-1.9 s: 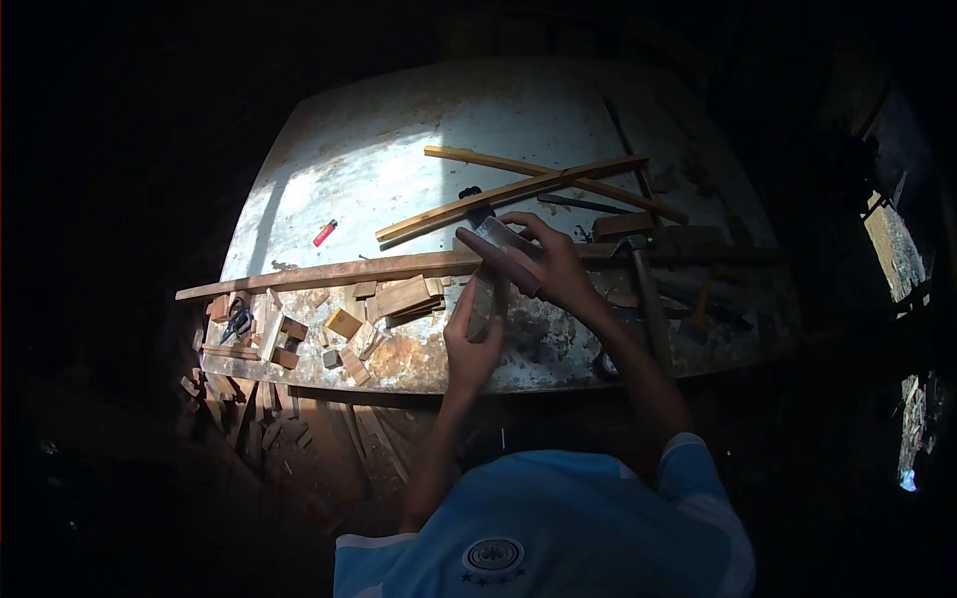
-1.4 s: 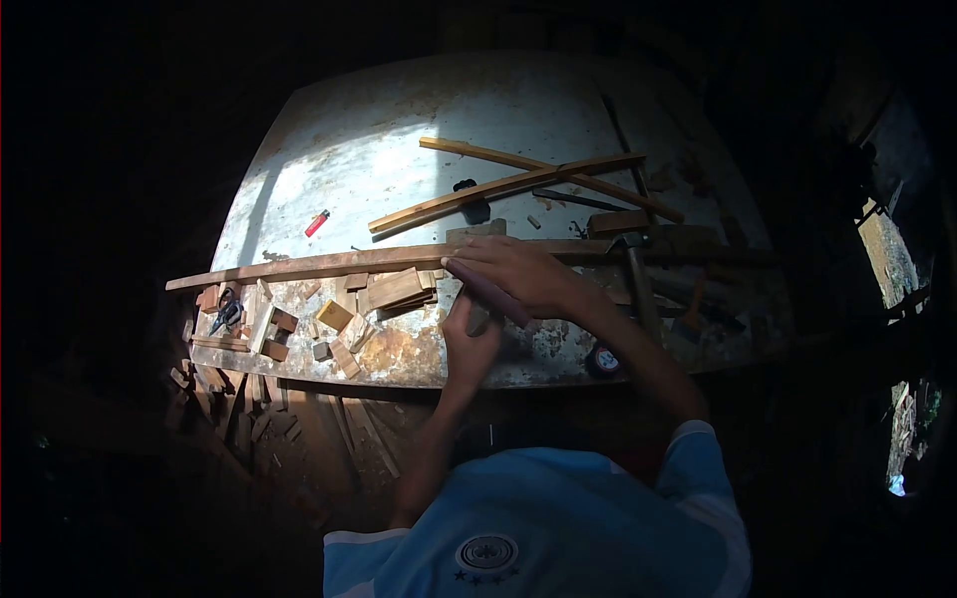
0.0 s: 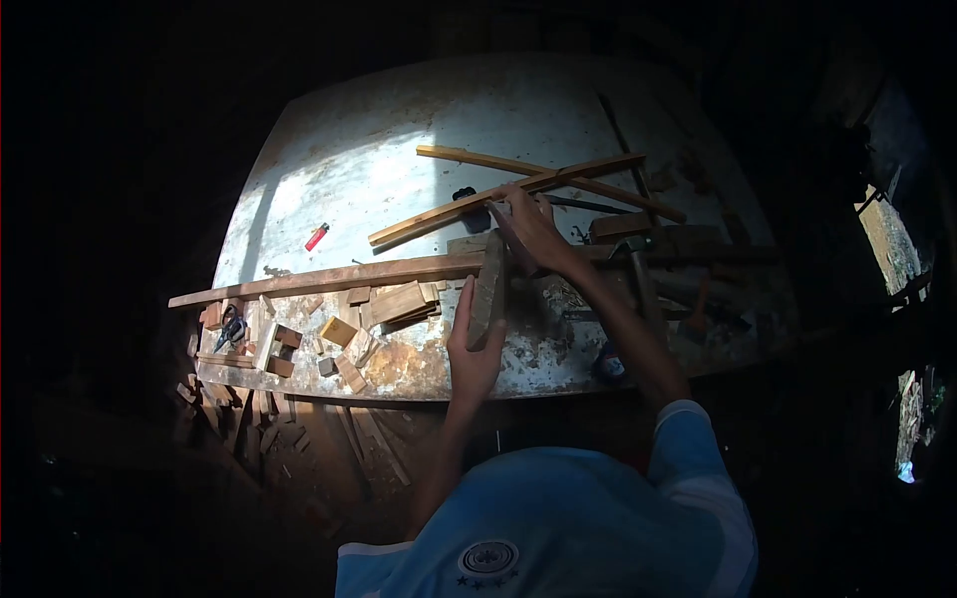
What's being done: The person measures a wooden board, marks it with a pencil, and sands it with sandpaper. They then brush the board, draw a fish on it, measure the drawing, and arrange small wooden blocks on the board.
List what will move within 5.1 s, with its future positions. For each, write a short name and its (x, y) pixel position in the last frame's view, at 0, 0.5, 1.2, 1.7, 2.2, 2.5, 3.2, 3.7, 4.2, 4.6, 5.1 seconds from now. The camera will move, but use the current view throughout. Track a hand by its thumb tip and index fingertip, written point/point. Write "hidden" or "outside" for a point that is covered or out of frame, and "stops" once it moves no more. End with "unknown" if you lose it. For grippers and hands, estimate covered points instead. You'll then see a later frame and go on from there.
wooden board with fish drawing: (487, 292) (474, 296) (461, 302) (474, 296) (465, 300) (458, 302) (459, 304) (467, 305) (459, 297) (443, 306) (452, 312)
folded reddish sandpaper: (513, 239) (491, 272) (480, 281) (491, 297) (475, 290) (470, 305) (468, 297) (471, 277) (477, 304) (460, 311) (466, 286)
left hand: (508, 329)/(473, 283) (463, 285)/(483, 281) (452, 288)/(471, 285) (452, 277)/(474, 267) (453, 287)/(459, 261) (452, 282)/(440, 245) (451, 280)/(437, 240) (432, 283)/(453, 274) (452, 282)/(435, 242) (422, 285)/(414, 249) (442, 291)/(423, 251)
right hand: (491, 227)/(495, 202) (494, 252)/(487, 245) (469, 257)/(472, 227) (482, 270)/(482, 256) (468, 263)/(466, 253) (455, 280)/(461, 257) (448, 286)/(458, 248) (453, 274)/(466, 245) (457, 282)/(459, 257) (446, 297)/(442, 260) (453, 256)/(442, 220)

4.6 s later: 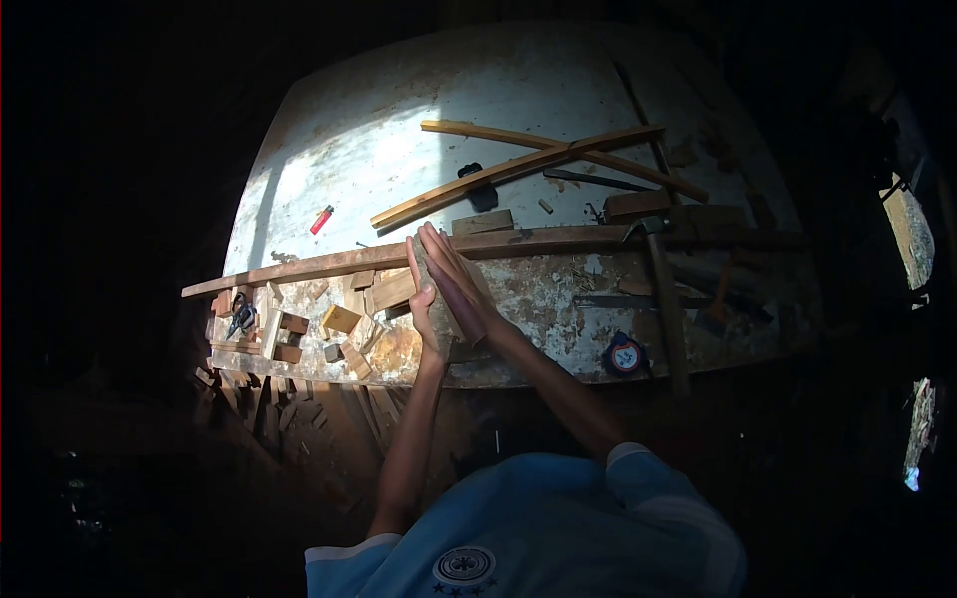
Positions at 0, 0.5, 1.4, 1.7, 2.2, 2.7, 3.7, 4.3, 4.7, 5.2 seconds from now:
wooden board with fish drawing: (437, 299) (448, 305) (444, 311) (438, 326) (471, 321) (472, 337) (525, 358) (534, 300) (536, 320) (534, 318)
folded reddish sandpaper: (458, 302) (458, 279) hidden hidden (494, 257) (497, 313) (571, 313) (702, 279) stops
orange-handled paintbrush: (718, 305) (718, 305) (718, 305) (718, 305) (718, 305) (718, 305) (718, 305) (718, 305) (732, 317) (579, 308)
left hand: (412, 279)/(407, 238) (434, 285)/(417, 239) (400, 296)/(396, 253) (410, 315)/(384, 274) (456, 334)/(439, 282) (458, 349)/(451, 315) (481, 386)/(490, 349) (515, 347)/(537, 314) (540, 377)/(556, 352) (532, 365)/(537, 349)
right hand: (442, 288)/(439, 247) (441, 250)/(432, 208) (474, 315)/(474, 282) (479, 307)/(487, 271) (478, 241)/(474, 208) (474, 313)/(442, 277) (553, 298)/(549, 302) (716, 293)/(722, 285) (726, 303)/(731, 301) (566, 318)/(560, 303)

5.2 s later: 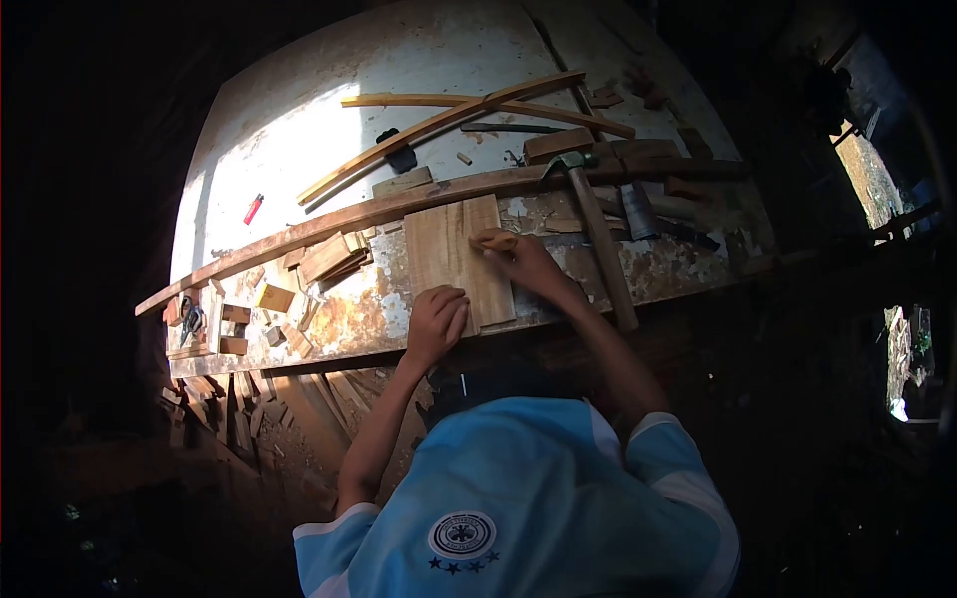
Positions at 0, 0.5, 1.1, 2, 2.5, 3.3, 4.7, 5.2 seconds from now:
wooden board with fish drawing: (458, 265) (455, 270) (452, 270) (453, 264) (453, 273) (454, 271) (395, 244) (415, 256)
orange-handled paintbrush: (495, 242) (460, 255) (448, 257) (393, 295) (389, 260) (403, 224) (459, 234) (404, 181)
left hand: (463, 312)/(465, 296) (410, 283)/(408, 268) (405, 288)/(406, 270) (402, 287)/(408, 276) (415, 299)/(406, 278) (419, 276)/(424, 248) (356, 246)/(361, 196) (381, 203)/(377, 197)
right hand: (487, 257)/(480, 244) (470, 269)/(460, 250) (458, 271)/(452, 253) (417, 308)/(397, 292) (408, 268)/(399, 256) (421, 232)/(416, 223) (488, 252)/(472, 237) (529, 184)/(523, 160)

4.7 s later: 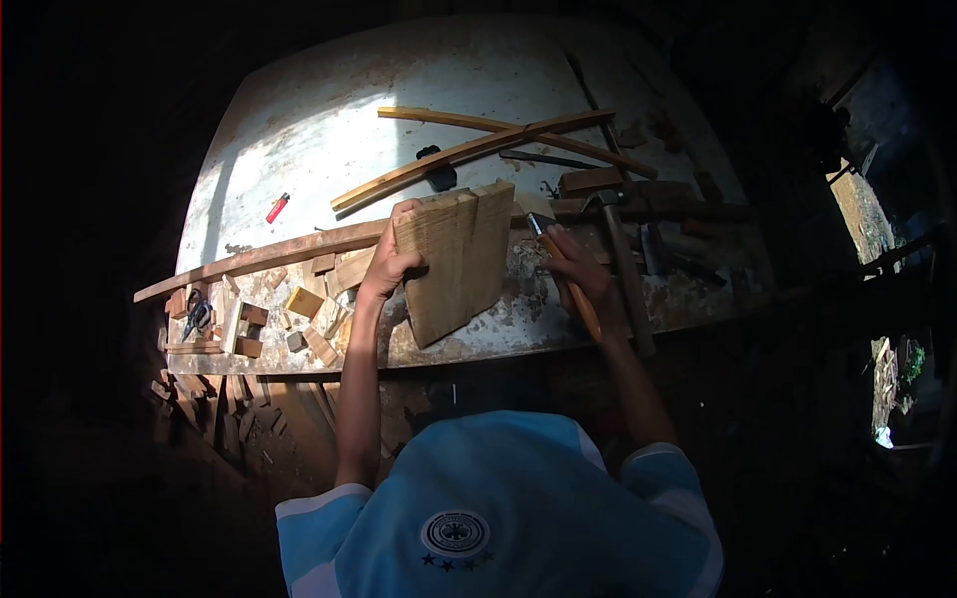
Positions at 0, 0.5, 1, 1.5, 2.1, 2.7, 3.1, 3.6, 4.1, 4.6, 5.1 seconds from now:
wooden board with fish drawing: (456, 262) (489, 276) (470, 274) (450, 287) (441, 296) (473, 295) (490, 291) (484, 288) (470, 299) (466, 301) (460, 312)
orange-handled paintbrush: (559, 262) (618, 224) (490, 213) (493, 259) (478, 348) (526, 339) (513, 298) (529, 339) (571, 252) (561, 266) (552, 310)
left hand: (418, 259)/(424, 209) (459, 221)/(451, 214) (429, 197)/(432, 190) (396, 221)/(413, 218) (391, 254)/(382, 252) (417, 264)/(419, 253) (438, 239)/(450, 240) (441, 257)/(434, 243) (413, 276)/(405, 267) (398, 281)/(400, 280) (386, 292)/(393, 291)
right hand: (549, 278)/(539, 263) (625, 227)/(620, 206) (519, 201)/(511, 191) (500, 274)/(495, 267) (480, 362)/(474, 352) (530, 343)/(523, 332) (527, 346)/(506, 337) (534, 345)/(519, 340) (567, 268)/(561, 259) (563, 279)/(554, 269) (556, 321)/(549, 316)

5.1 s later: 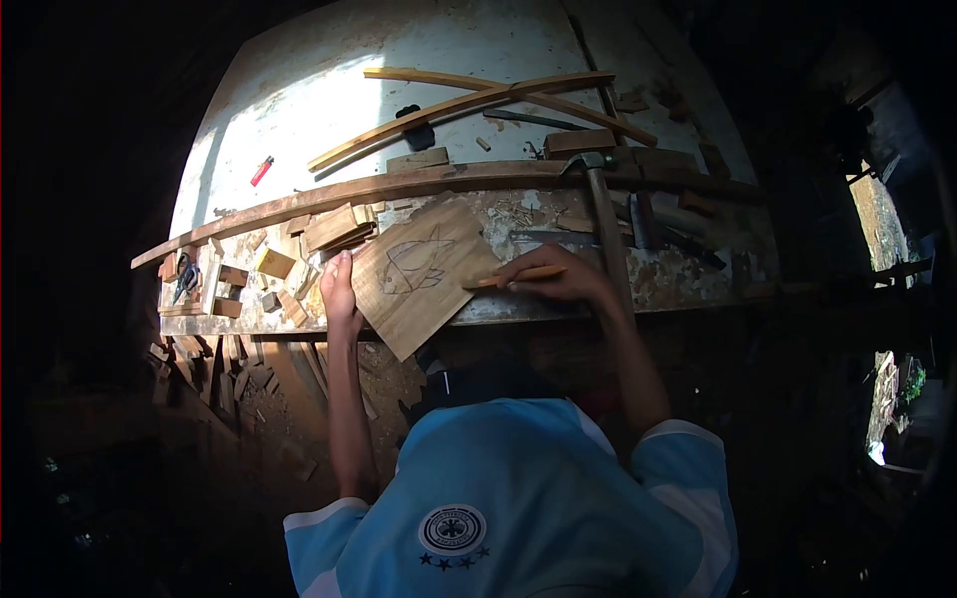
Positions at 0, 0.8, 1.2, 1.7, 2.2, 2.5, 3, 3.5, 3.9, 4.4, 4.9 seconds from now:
wooden board with fish drawing: (423, 275) (454, 275) stops
orange-handled paintbrush: (507, 278) (676, 268) stops
blue tape measure: (564, 291) (564, 291) (563, 291) (509, 258) (530, 216) (537, 222) (535, 221) (535, 222) (547, 232) (548, 268) (541, 270)
left hand: (346, 254)/(354, 252) (390, 230)/(392, 238) (393, 231)/(388, 237) (477, 247)/(484, 243) (368, 255)/(369, 252) (377, 260)/(377, 259) (388, 260)/(378, 259) (389, 263)/(387, 262) (376, 273)/(374, 274) (396, 306)/(392, 305) (397, 307)/(393, 305)
right hand: (514, 290)/(507, 284) (687, 275)/(678, 267) (552, 314)/(568, 263) (511, 261)/(507, 248) (525, 207)/(524, 200) (536, 216)/(534, 208) (533, 213)/(533, 204) (534, 214)/(535, 207) (546, 228)/(547, 220) (548, 264)/(551, 253) (540, 267)/(542, 256)

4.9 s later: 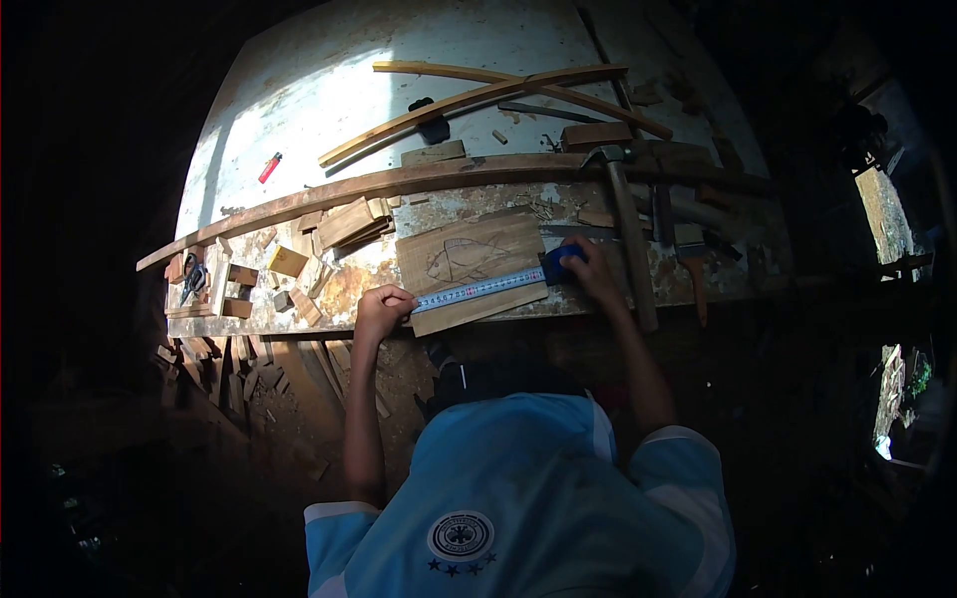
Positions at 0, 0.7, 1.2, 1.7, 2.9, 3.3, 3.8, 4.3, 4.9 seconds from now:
wooden board with fish drawing: (471, 271) (471, 271) (471, 271) (471, 271) (471, 271) (471, 271) (469, 268) (444, 285) (359, 280)
blue tape measure: (562, 265) (561, 275) (501, 343) (486, 339) (495, 273) (677, 261) hidden hidden hidden
left hand: (416, 304)/(412, 302) (399, 262)/(398, 263) (451, 222)/(450, 216) (453, 227)/(452, 222) (466, 239)/(473, 232) (461, 283)/(455, 247) (432, 285)/(395, 273) (380, 310)/(372, 291) (297, 315)/(316, 298)
right hand: (563, 261)/(565, 250) (556, 283)/(556, 260) (493, 336)/(489, 335) (479, 334)/(475, 331) (480, 292)/(500, 268) (658, 259)/(681, 259) (557, 262)/(566, 238) (514, 250)/(536, 205) (392, 338)/(401, 282)

